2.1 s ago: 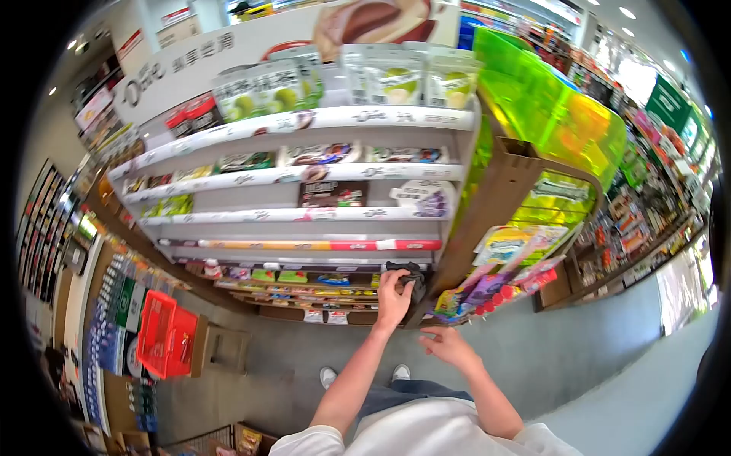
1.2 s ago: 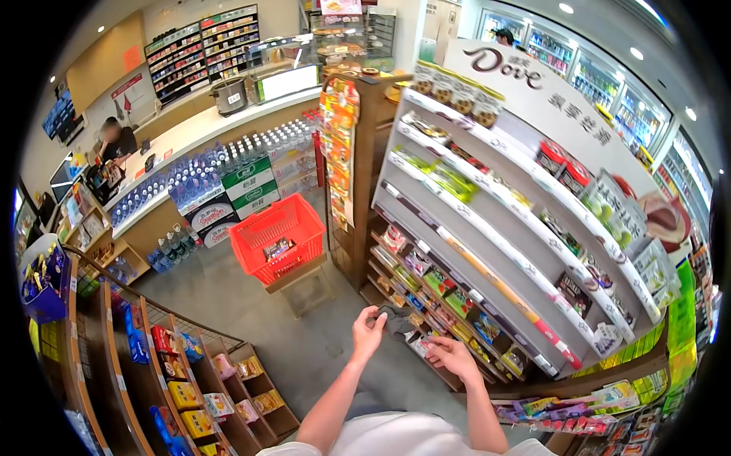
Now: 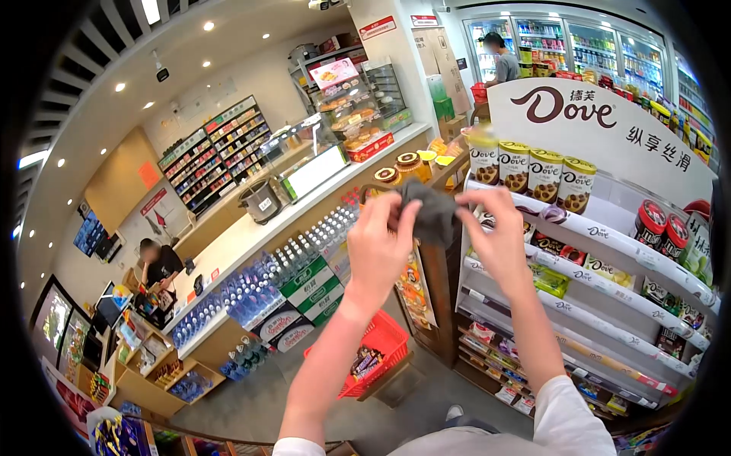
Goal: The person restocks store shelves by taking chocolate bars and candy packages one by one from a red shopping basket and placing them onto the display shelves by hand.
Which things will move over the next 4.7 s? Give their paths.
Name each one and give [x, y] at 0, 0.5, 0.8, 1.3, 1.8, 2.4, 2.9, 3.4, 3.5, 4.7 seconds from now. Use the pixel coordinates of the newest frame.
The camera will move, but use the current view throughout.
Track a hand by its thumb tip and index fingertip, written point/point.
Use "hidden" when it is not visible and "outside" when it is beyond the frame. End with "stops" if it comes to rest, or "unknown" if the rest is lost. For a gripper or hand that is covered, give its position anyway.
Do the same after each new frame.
dark gray cloth: [429, 213] [426, 191] stops
Hershey's chocolate bar: hidden hidden hidden [370, 372] [370, 372] [372, 374] [364, 366] [339, 345] [341, 341] [501, 414]
left hand: [413, 206]/[400, 205] [407, 168]/[391, 167] [334, 275]/[337, 276] [312, 355]/[316, 353] [333, 370]/[335, 373] [358, 377]/[355, 378] [350, 370]/[349, 370] [322, 346]/[328, 346] [324, 342]/[331, 342] [478, 401]/[482, 401]
right hand: [466, 213]/[467, 200] [429, 195]/[432, 182] [455, 224]/[458, 211] [364, 336]/[369, 338] [368, 346]/[372, 347] [384, 369]/[387, 369] [377, 361]/[379, 359] [352, 338]/[355, 341] [354, 335]/[356, 337] [531, 422]/[526, 421]

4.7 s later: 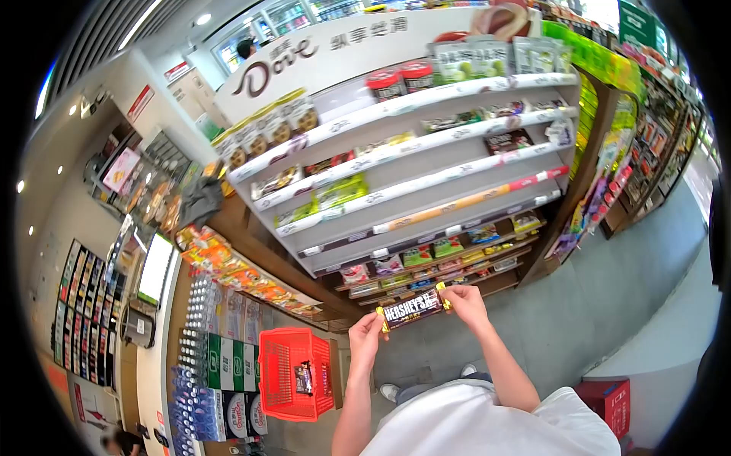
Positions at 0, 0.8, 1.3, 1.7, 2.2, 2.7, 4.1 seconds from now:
Hershey's chocolate bar: [411, 308] [468, 283] [492, 288] [543, 218] [541, 163] [545, 162] [541, 225]
left hand: [381, 317]/[386, 314] [437, 302]/[434, 283] [469, 307]/[467, 291] [528, 240]/[523, 232] [541, 181]/[536, 176] [534, 179]/[525, 166] [547, 226]/[546, 199]
right hand: [443, 292]/[439, 295] [500, 284]/[498, 273] [518, 291]/[525, 279] [563, 231]/[566, 220] [549, 174]/[549, 166] [558, 177]/[561, 166] [549, 238]/[547, 225]

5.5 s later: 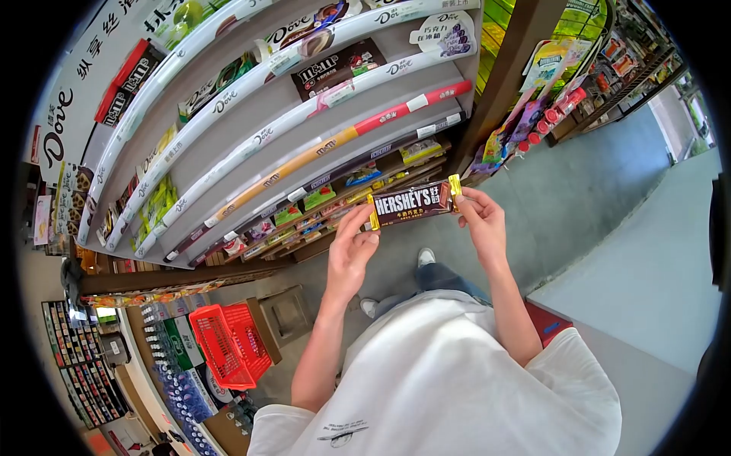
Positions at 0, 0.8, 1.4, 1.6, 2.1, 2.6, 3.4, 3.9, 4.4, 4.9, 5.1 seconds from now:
Hershey's chocolate bar: [413, 202] [428, 178] [417, 125] [417, 124] [419, 120] [413, 120] stops
Snickers bar: hidden hidden hidden hidden hidden hidden [240, 345] [240, 345] [239, 346] [232, 346] [216, 353]
left hand: [374, 238]/[373, 209] [413, 206]/[402, 180] [412, 139]/[395, 124] [416, 140]/[398, 126] [415, 153]/[396, 129] [278, 291]/[284, 289] [253, 398]/[255, 394] [227, 375]/[229, 373] [242, 356]/[248, 357] [235, 357]/[240, 356] [219, 367]/[224, 364]
right hand: [458, 198]/[457, 191] [460, 184]/[460, 169] [438, 123]/[443, 103] [436, 123]/[440, 106] [431, 169]/[434, 152] [328, 236]/[342, 250] [217, 357]/[227, 357] [214, 335]/[214, 328] [233, 331]/[234, 326] [227, 332]/[229, 330] [208, 336]/[211, 333]

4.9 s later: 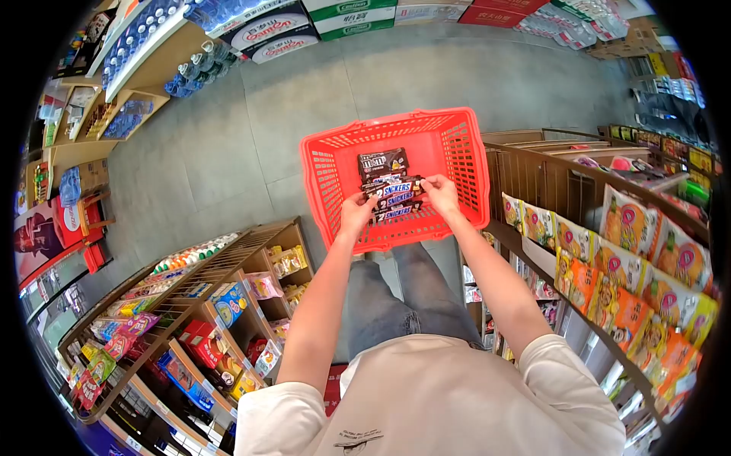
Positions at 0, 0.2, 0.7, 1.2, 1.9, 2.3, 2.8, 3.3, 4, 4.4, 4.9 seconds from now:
Snickers bar: [396, 189] [403, 196] [443, 363] [484, 416] [493, 428] [497, 429] [495, 419] [495, 416] [496, 426] [495, 426] [539, 392]
left hand: [376, 196]/[374, 196] [374, 200]/[374, 197] [405, 349]/[416, 343] [473, 406]/[476, 402] [492, 421]/[488, 419] [496, 421]/[493, 419] [495, 411]/[494, 401] [491, 407]/[495, 396] [493, 413]/[496, 406] [493, 409]/[497, 402] [532, 386]/[546, 369]
right hand: [422, 180]/[423, 181] [443, 186]/[442, 186] [479, 378]/[480, 362] [490, 427]/[496, 417] [494, 434]/[494, 430] [497, 437]/[496, 434] [494, 428]/[494, 425] [492, 430]/[493, 422] [491, 440]/[492, 433] [489, 444]/[492, 438] [524, 410]/[532, 401]

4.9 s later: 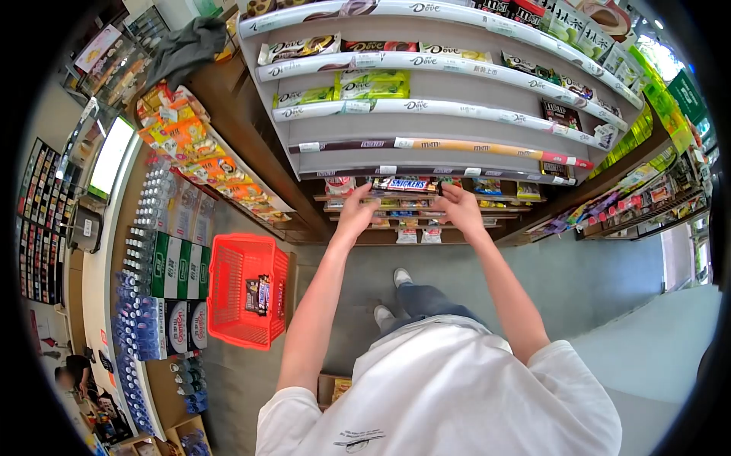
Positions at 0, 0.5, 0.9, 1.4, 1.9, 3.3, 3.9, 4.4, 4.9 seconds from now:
Snickers bar: [405, 185] [385, 161] stops
Snickers bar: hidden hidden hidden hidden [243, 317] [265, 295] [239, 306] [237, 313] [361, 271]
left hand: [378, 201]/[371, 184] [364, 171]/[357, 156] [363, 177]/[353, 159] [312, 287]/[312, 285] [269, 347]/[272, 344] [265, 309]/[268, 310] [237, 327]/[237, 326] [223, 343]/[227, 338] [333, 296]/[332, 291]
right hand: [437, 198]/[444, 185] [413, 168]/[419, 153] [418, 172]/[424, 157] [353, 226]/[363, 233] [272, 300]/[279, 297] [268, 279]/[271, 275] [241, 286]/[246, 286] [251, 285]/[253, 284] [385, 269]/[388, 255]

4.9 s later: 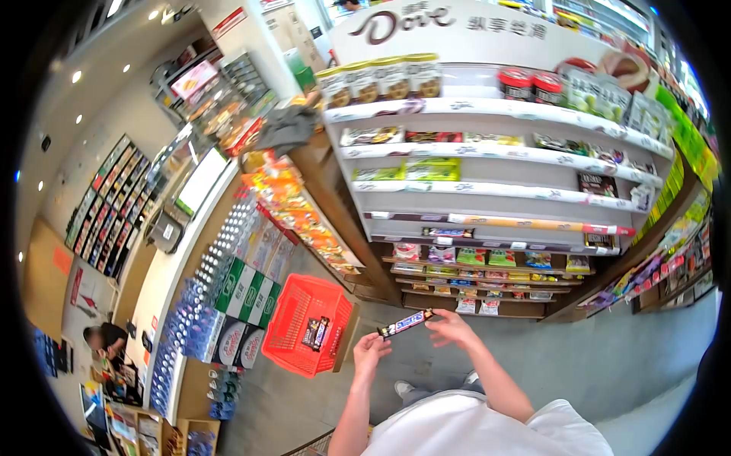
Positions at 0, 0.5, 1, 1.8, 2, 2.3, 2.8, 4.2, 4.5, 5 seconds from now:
Snickers bar: [407, 323] [456, 301] [445, 230] [447, 233] [445, 231] [445, 231] [445, 231] hidden hidden hidden
Snickers bar: hidden hidden hidden hidden hidden hidden [303, 338] [331, 340] [326, 338] [299, 331]
left hand: [379, 338]/[379, 335] [435, 317]/[424, 304] [426, 248]/[415, 227] [422, 245]/[412, 225] [406, 276]/[400, 262] [361, 327]/[361, 324] [326, 374]/[327, 372] [329, 353]/[329, 355] [321, 349]/[322, 352] [286, 346]/[291, 346]
right hand: [426, 322]/[432, 312] [477, 312]/[484, 298] [453, 247]/[472, 231] [462, 252]/[469, 247] [448, 276]/[446, 284] [422, 303]/[417, 308] [341, 322]/[342, 324] [339, 330]/[344, 327] [339, 328]/[339, 325] [307, 323]/[309, 320]

